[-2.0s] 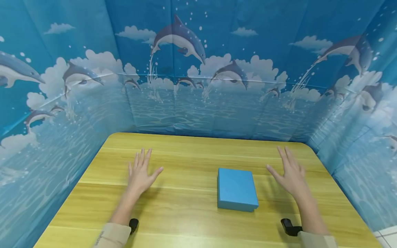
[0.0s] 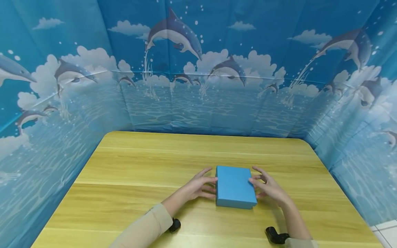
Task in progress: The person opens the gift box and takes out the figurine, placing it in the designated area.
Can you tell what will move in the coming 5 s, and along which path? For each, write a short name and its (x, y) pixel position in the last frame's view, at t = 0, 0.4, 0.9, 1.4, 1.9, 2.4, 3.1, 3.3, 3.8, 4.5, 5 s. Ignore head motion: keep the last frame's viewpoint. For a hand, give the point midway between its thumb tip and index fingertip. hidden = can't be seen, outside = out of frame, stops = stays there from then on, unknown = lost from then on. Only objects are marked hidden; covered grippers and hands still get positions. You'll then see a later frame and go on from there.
blue gift box lid: (236, 184) (236, 184) (235, 184) (236, 183) (236, 183) (237, 181) (242, 180) (245, 180) (254, 179) (260, 173) (262, 174)
left hand: (220, 173) (222, 174) (223, 176) (223, 177) (223, 176) (224, 174) (229, 176) (232, 176) (240, 174) (245, 172) (244, 169)
right hand: (258, 173) (255, 175) (256, 177) (258, 179) (257, 177) (259, 176) (265, 173) (268, 172) (280, 170) (285, 169) (290, 170)

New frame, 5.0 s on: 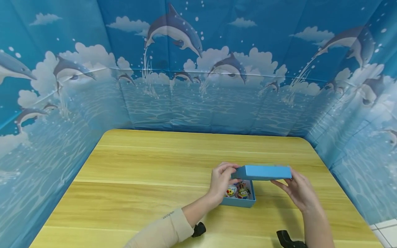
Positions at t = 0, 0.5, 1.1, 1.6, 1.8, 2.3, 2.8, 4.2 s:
blue gift box lid: (263, 173) (262, 175) (266, 177) (277, 182) (281, 183) (290, 186) (295, 191) (289, 198)
left hand: (244, 168) (249, 170) (252, 171) (264, 175) (268, 177) (279, 179) (284, 188) (280, 200)
right hand: (290, 170) (290, 171) (293, 176) (304, 182) (309, 184) (318, 188) (323, 193) (314, 199)

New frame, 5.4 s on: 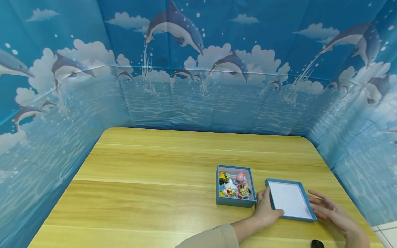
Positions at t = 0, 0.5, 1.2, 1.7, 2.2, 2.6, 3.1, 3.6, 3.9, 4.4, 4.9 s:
left hand: (283, 198) (287, 186) (253, 169) (242, 174) (239, 181) (241, 186) (242, 189) (241, 188) (240, 187) stops
right hand: (316, 197) (317, 183) (286, 170) (267, 173) (258, 177) stops

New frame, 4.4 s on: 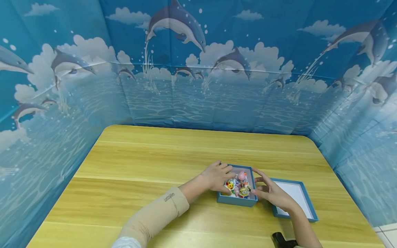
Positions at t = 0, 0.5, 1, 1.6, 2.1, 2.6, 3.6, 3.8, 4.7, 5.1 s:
yellow Pikachu figurine with white hood: (229, 186) (229, 186) (229, 186) (229, 185) (231, 183) (233, 182) (235, 178) stops
left hand: (240, 185) (239, 185) (240, 185) (240, 184) (240, 182) (243, 178) (245, 175) (244, 179) stops

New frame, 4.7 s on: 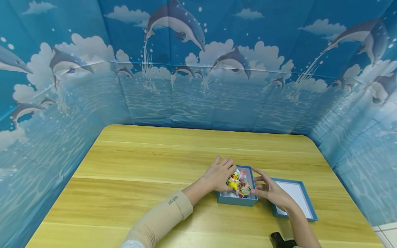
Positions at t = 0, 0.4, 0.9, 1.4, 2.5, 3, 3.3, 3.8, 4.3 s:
yellow Pikachu figurine with white hood: (234, 179) (236, 180) (236, 175) (225, 168) (200, 165) stops
left hand: (241, 178) (242, 178) (242, 174) (231, 167) (207, 164) stops

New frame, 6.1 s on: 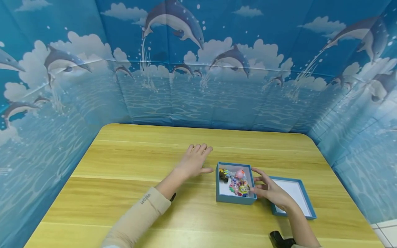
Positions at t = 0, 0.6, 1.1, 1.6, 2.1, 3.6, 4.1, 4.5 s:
small yellow and blue figurine: (244, 189) (244, 189) (244, 189) (244, 189) (244, 187) (242, 180) (239, 178) (239, 176)
left hand: (219, 159) (241, 174) (249, 182) (252, 186) (252, 186) (248, 175) (245, 172) (245, 171)

